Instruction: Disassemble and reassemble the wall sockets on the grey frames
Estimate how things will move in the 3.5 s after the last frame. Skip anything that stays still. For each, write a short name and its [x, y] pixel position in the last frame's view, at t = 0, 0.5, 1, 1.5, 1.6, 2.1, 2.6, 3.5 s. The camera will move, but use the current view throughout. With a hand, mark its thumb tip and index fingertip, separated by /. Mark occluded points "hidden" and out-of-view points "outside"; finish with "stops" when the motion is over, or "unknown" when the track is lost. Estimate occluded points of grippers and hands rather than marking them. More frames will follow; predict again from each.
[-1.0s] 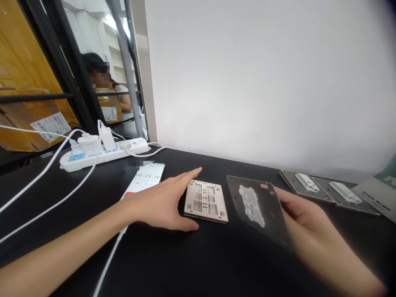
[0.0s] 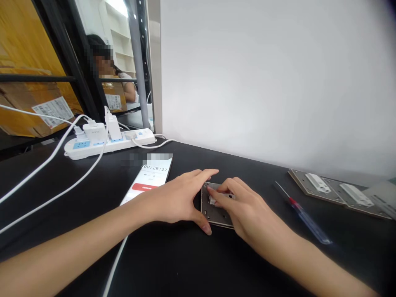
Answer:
grey metal frame with white socket module: [218, 205] [231, 208] [226, 206] [237, 196] [245, 194] [254, 218] [257, 217] [252, 209]
left hand: [216, 234]/[220, 170] [219, 211]/[215, 175] [216, 217]/[209, 183] [231, 211]/[219, 180] [237, 206]/[229, 183] [239, 230]/[247, 207] [238, 227]/[246, 206] [235, 214]/[231, 191]
right hand: [229, 203]/[207, 192] [244, 190]/[238, 189] [235, 193]/[222, 190] [252, 188]/[242, 171] [260, 188]/[249, 168] [269, 193]/[247, 182] [270, 193]/[243, 187] [263, 197]/[240, 191]

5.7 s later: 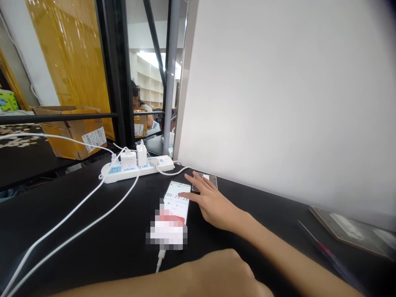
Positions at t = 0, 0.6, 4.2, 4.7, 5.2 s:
grey metal frame with white socket module: [342, 228] [345, 227] [228, 246] stops
right hand: [203, 201]/[181, 195] [331, 236]/[332, 223] unknown

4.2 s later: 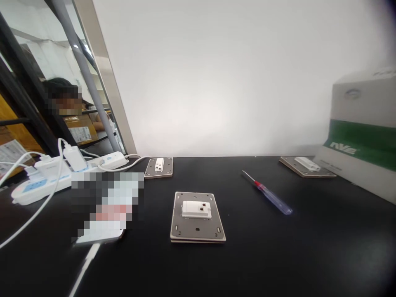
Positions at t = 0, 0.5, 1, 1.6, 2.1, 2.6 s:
grey metal frame with white socket module: [197, 216] [197, 216] [197, 216] [192, 233] [189, 234] [184, 246]
screwdriver with red and blue handle: [267, 193] [267, 193] [267, 193] [253, 193] [238, 213] [244, 218]

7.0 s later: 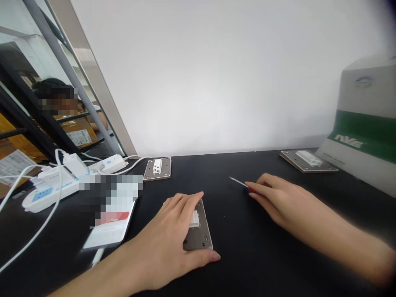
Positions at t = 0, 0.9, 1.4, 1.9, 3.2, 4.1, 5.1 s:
grey metal frame with white socket module: [194, 224] [198, 222] [217, 207] [220, 197] [178, 214] [188, 213] [181, 220]
cream square socket faceplate: hidden hidden [200, 224] [205, 227] [218, 195] [216, 188] [220, 193]
screwdriver with red and blue handle: [254, 190] [271, 192] [271, 192] [271, 192] [271, 192] [271, 192] [267, 189]
left hand: [217, 252]/[201, 193] [217, 264]/[193, 185] [199, 255]/[189, 184] [224, 256]/[196, 164] [187, 246]/[179, 184] [195, 246]/[184, 179] [189, 249]/[181, 189]
right hand: [254, 192]/[248, 190] [208, 224]/[199, 206] [217, 201]/[208, 191] [221, 200]/[208, 191] [220, 213]/[211, 181] [193, 214]/[188, 215] [221, 209]/[217, 177]

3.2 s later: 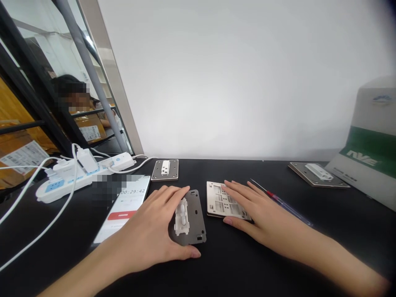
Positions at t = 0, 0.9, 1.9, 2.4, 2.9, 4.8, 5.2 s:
grey metal frame with white socket module: [186, 217] [199, 217] [189, 223] [188, 226] [186, 225] [190, 230] [190, 230]
cream square socket faceplate: [228, 201] [230, 195] [231, 200] [226, 189] [227, 189] [193, 181] [193, 181]
screwdriver with red and blue handle: [280, 203] [280, 203] [277, 199] [275, 198] [250, 186] [240, 207] [239, 208]
left hand: [196, 250]/[188, 187] [205, 251]/[197, 183] [198, 253]/[190, 192] [203, 264]/[191, 192] [204, 256]/[187, 185] [150, 184]/[150, 161] [145, 174]/[136, 152]
right hand: [229, 220]/[220, 187] [207, 219]/[201, 219] [230, 215]/[226, 183] [269, 193]/[271, 187] [254, 194]/[246, 188] [242, 218]/[230, 206] [241, 220]/[232, 206]

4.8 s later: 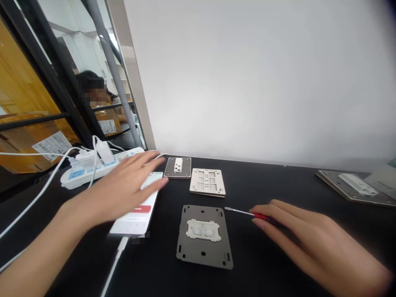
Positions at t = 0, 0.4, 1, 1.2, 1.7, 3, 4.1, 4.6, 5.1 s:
grey metal frame with white socket module: [204, 234] [204, 234] [213, 237] [211, 242] [214, 242] [219, 249] [217, 245] [219, 245] [220, 247]
screwdriver with red and blue handle: [265, 217] [263, 218] [267, 216] [265, 220] [256, 230] hidden [255, 246] [257, 251] [259, 257]
left hand: [166, 182]/[166, 158] [161, 171]/[151, 148] [221, 262]/[212, 200] [219, 276]/[216, 203] [241, 277]/[211, 204] [250, 288]/[229, 220] [247, 290]/[218, 214] [241, 288]/[221, 217] [243, 283]/[221, 220]
right hand: [265, 229]/[251, 213] [264, 231]/[252, 214] [263, 221]/[254, 215] [263, 225]/[252, 217] [253, 232]/[247, 230] [225, 227]/[267, 253] [252, 247]/[263, 265] unknown

